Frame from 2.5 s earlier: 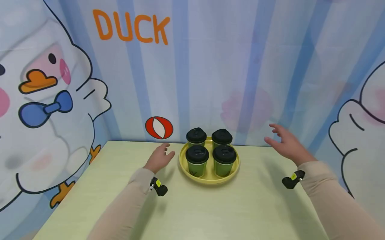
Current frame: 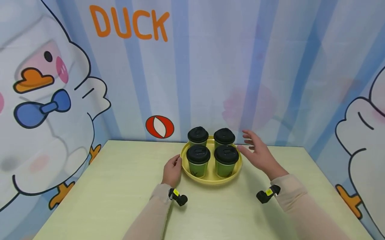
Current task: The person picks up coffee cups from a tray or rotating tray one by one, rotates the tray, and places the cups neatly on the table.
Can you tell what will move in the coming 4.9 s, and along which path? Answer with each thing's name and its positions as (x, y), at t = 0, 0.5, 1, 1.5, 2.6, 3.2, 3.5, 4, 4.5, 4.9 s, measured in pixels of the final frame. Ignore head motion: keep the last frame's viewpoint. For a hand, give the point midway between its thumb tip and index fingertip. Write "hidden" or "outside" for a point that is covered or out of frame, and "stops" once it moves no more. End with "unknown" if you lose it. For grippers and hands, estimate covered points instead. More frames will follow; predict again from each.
green coffee cup with black lid: (226, 161) (226, 161) (225, 161) (225, 161) (225, 161) (226, 161) (230, 155) (248, 146) (262, 146) (266, 151)
right hand: (236, 136) (225, 148) (223, 150) (222, 149) (222, 149) (223, 148) (227, 143) (243, 134) (256, 135) (261, 138)

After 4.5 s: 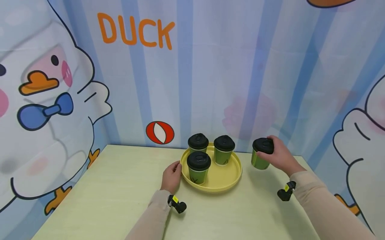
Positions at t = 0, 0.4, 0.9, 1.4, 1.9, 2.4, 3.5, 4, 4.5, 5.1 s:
green coffee cup with black lid: (262, 153) (266, 158) (267, 163) stops
right hand: (256, 142) (260, 145) (260, 150) (260, 151) (261, 143) (252, 134) (241, 160) (241, 161) (238, 163) (237, 163)

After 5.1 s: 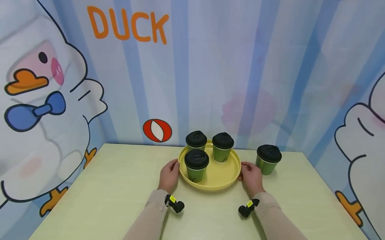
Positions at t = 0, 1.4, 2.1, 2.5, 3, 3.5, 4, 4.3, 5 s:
green coffee cup with black lid: (223, 147) (223, 147) (223, 147) (223, 147) (224, 149) (226, 151) (227, 153) stops
left hand: (180, 157) (200, 172) (225, 183) (224, 183) (220, 183) (215, 182) (210, 182) (206, 181) (201, 180)

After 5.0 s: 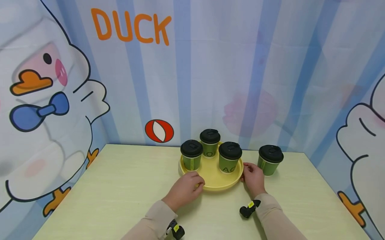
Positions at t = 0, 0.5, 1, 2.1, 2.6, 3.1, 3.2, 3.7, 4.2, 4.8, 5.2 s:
left hand: (203, 180) (189, 163) (175, 157) (181, 159) stops
right hand: (239, 161) (239, 161) (238, 161) (238, 160) (240, 160) (244, 146) (244, 141) (229, 139) (227, 144) (227, 144) (233, 137)

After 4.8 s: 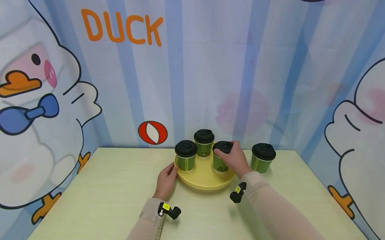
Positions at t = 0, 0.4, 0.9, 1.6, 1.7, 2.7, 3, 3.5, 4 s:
green coffee cup with black lid: (223, 157) (227, 151) (250, 132) (288, 128) (292, 130) (293, 158) (290, 163) (288, 165) (287, 165)
right hand: (221, 143) (227, 136) (249, 118) (285, 114) (289, 116) (288, 142) (285, 147) (283, 149) (282, 149)

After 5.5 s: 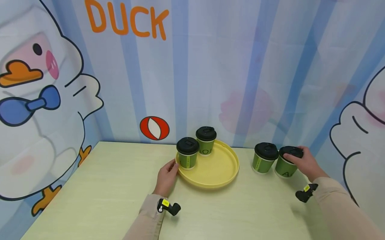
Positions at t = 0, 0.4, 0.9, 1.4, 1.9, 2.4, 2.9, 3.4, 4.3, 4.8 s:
left hand: (178, 157) (178, 157) (178, 157) (178, 157) (178, 157) (178, 157) (178, 157) (178, 157) (174, 155) (193, 155)
right hand: (284, 147) (284, 147) (293, 138) (284, 124) (255, 127) (237, 143) (241, 155) (236, 158) stops

